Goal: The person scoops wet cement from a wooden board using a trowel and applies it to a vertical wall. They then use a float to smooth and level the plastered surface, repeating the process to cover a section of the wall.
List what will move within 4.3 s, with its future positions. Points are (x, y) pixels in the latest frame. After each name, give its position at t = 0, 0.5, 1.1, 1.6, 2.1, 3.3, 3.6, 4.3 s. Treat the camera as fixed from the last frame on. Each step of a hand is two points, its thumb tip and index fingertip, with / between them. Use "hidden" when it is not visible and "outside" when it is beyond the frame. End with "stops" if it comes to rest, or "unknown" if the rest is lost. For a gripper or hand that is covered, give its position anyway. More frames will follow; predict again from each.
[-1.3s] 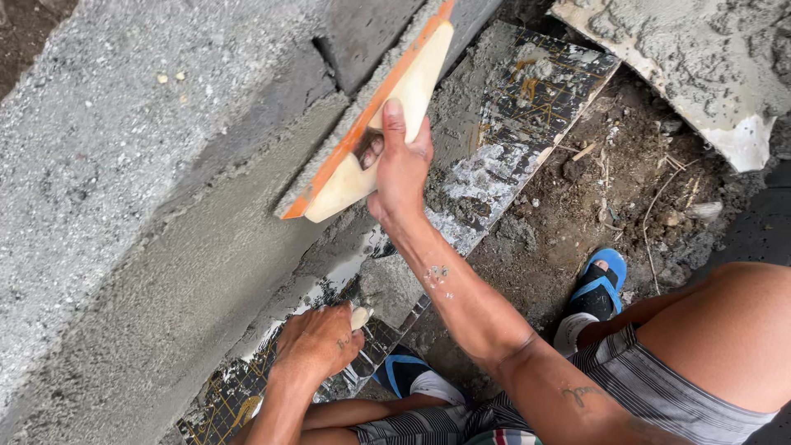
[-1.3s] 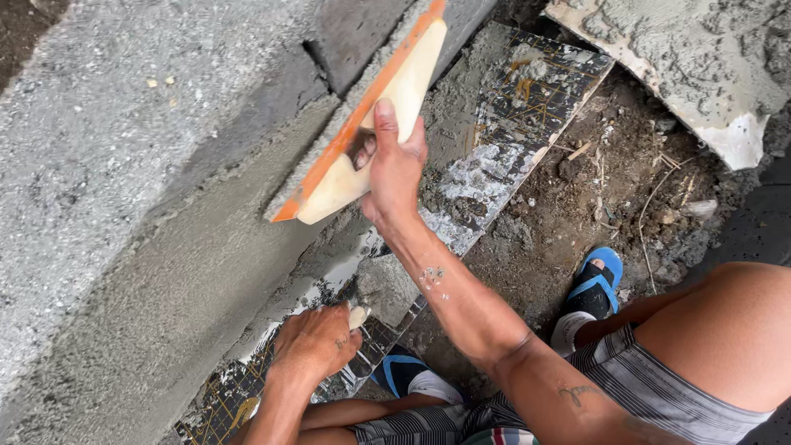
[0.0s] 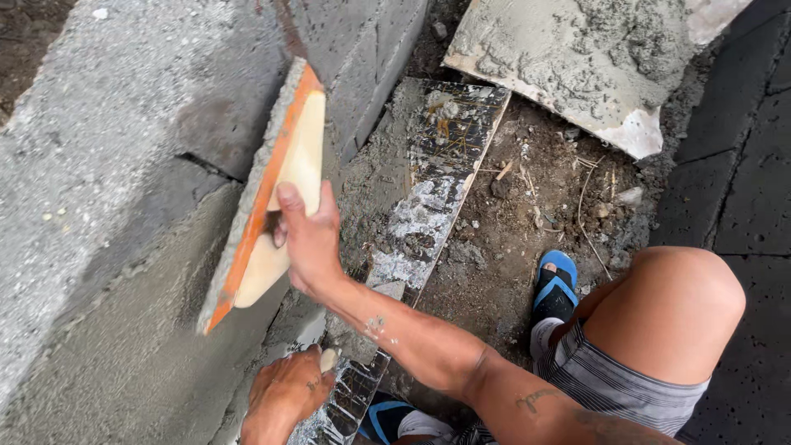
orange plastering float with cream handle: (266, 198) (507, 136) (516, 171) (524, 179) (529, 164) (365, 169) (342, 164) (268, 201)
pointed metal trowel with pale handle: (356, 329) (372, 256) (593, 76) (561, 90) (523, 107) (306, 339) (339, 364) (331, 332)
left hand: (329, 376)/(314, 364) (335, 310)/(314, 282) (563, 74)/(539, 80) (561, 30)/(544, 34) (497, 146)/(488, 121) (285, 427)/(268, 405) (313, 431)/(299, 425) (312, 390)/(300, 374)
right hand: (287, 186)/(293, 188) (526, 137)/(509, 144) (542, 170)/(523, 164) (553, 178)/(531, 172) (541, 169)/(518, 158) (390, 157)/(358, 163) (362, 137)/(345, 146) (300, 171)/(292, 171)

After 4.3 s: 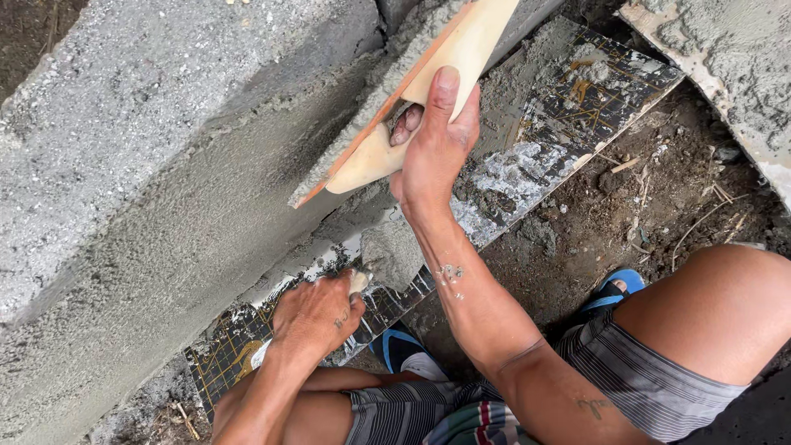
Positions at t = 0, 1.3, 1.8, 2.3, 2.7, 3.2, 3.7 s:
orange plastering float with cream handle: (398, 96) (383, 129) (402, 108) (221, 135) (309, 220) (433, 110) (379, 117)
pointed metal trowel with pale handle: (388, 255) (362, 281) (387, 274) (401, 263) (414, 260) (388, 272) (387, 280)
left hand: (354, 299)/(346, 280) (352, 313)/(342, 294) (354, 317)/(344, 298) (355, 317)/(347, 309) (347, 320)/(336, 308) (344, 324)/(333, 308) (347, 328)/(341, 301)
right hand: (451, 74)/(434, 73) (395, 196)/(413, 166) (439, 105)/(435, 104) (242, 193)/(287, 173) (337, 250)/(363, 213) (479, 76)/(479, 76) (392, 136)/(409, 139)

